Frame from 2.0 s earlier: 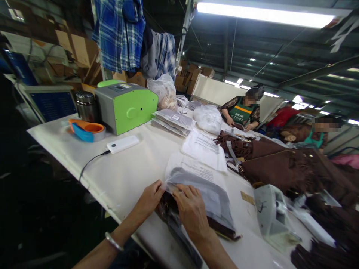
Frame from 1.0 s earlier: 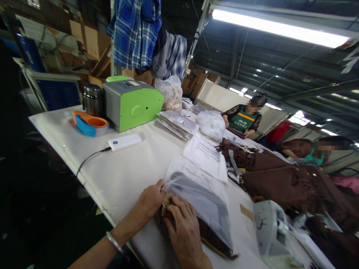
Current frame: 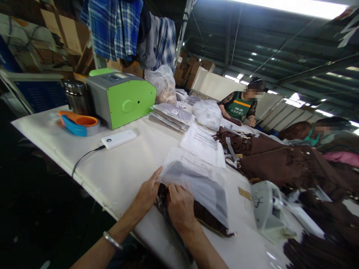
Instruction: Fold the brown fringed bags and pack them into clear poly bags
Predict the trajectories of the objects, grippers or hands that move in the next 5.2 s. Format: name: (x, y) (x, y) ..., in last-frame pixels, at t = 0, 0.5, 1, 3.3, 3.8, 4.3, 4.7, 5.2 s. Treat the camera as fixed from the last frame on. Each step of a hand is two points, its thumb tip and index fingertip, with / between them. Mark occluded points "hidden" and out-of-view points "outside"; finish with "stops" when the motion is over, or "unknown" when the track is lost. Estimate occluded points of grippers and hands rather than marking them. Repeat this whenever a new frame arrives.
brown fringed bag: (194, 197) (194, 194) (195, 182) (196, 179) (196, 180) (197, 180) (204, 184) (201, 186)
clear poly bag: (195, 184) (194, 184) (191, 184) (191, 192) (190, 191) (191, 192) (196, 198) (194, 201)
left hand: (160, 177)/(161, 168) (157, 181)/(159, 171) (149, 194)/(151, 178) (170, 204)/(173, 193) unknown
right hand: (173, 189)/(168, 192) (183, 204)/(177, 187) (179, 186)/(176, 175) unknown

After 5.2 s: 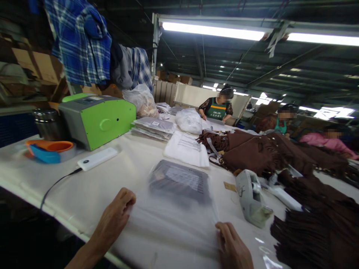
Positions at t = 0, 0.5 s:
left hand: (131, 201)/(135, 205) (141, 207)/(143, 206)
right hand: (220, 230)/(214, 225) (209, 214)/(205, 219)

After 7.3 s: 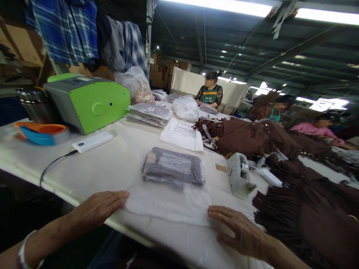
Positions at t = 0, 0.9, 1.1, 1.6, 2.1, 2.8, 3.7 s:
clear poly bag: (171, 184) (173, 175) (172, 176) (170, 174) (165, 171) stops
left hand: (114, 204)/(128, 203) (139, 164)/(138, 168) (141, 164)/(139, 166) (174, 194)/(179, 176) (174, 191)/(178, 176) (179, 198)/(178, 175) (178, 199)/(178, 175)
right hand: (222, 236)/(210, 216) (207, 180)/(208, 190) (203, 182)/(204, 189) (203, 182)/(205, 188) (256, 175)/(253, 181) (249, 193)/(253, 204) (185, 181)/(184, 172)

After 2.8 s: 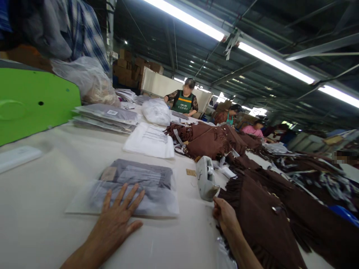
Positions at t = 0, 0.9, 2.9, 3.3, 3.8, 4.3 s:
left hand: (145, 222)/(145, 193) (144, 224)/(144, 194) (142, 220)/(138, 193) (142, 220)/(137, 193) (138, 209)/(138, 193) (131, 203)/(135, 196)
right hand: (215, 198)/(218, 207) (153, 199)/(153, 187) (160, 193)/(166, 198) (107, 194)/(107, 187) (95, 176)/(101, 156) (126, 170)/(130, 158)

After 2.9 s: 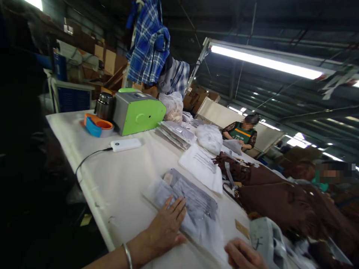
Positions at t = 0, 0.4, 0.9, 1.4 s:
brown fringed bag: (188, 205) (184, 207) (184, 201) (185, 197)
clear poly bag: (185, 209) (180, 209) (180, 202) (181, 198)
left hand: (187, 243)/(187, 211) (184, 242)/(186, 210) (181, 227)/(186, 210) (180, 216)/(184, 211)
right hand: (213, 226)/(216, 238) (166, 194)/(168, 189) (165, 176)/(170, 162) (182, 182)/(185, 172)

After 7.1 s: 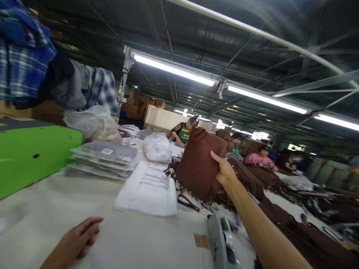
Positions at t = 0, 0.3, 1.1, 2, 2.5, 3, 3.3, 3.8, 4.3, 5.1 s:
brown fringed bag: (200, 164) (173, 191) outside outside outside (140, 227) outside outside outside outside
right hand: (209, 154)/(208, 152) (198, 166)/(194, 163) outside outside outside (182, 232)/(168, 208) outside outside outside outside

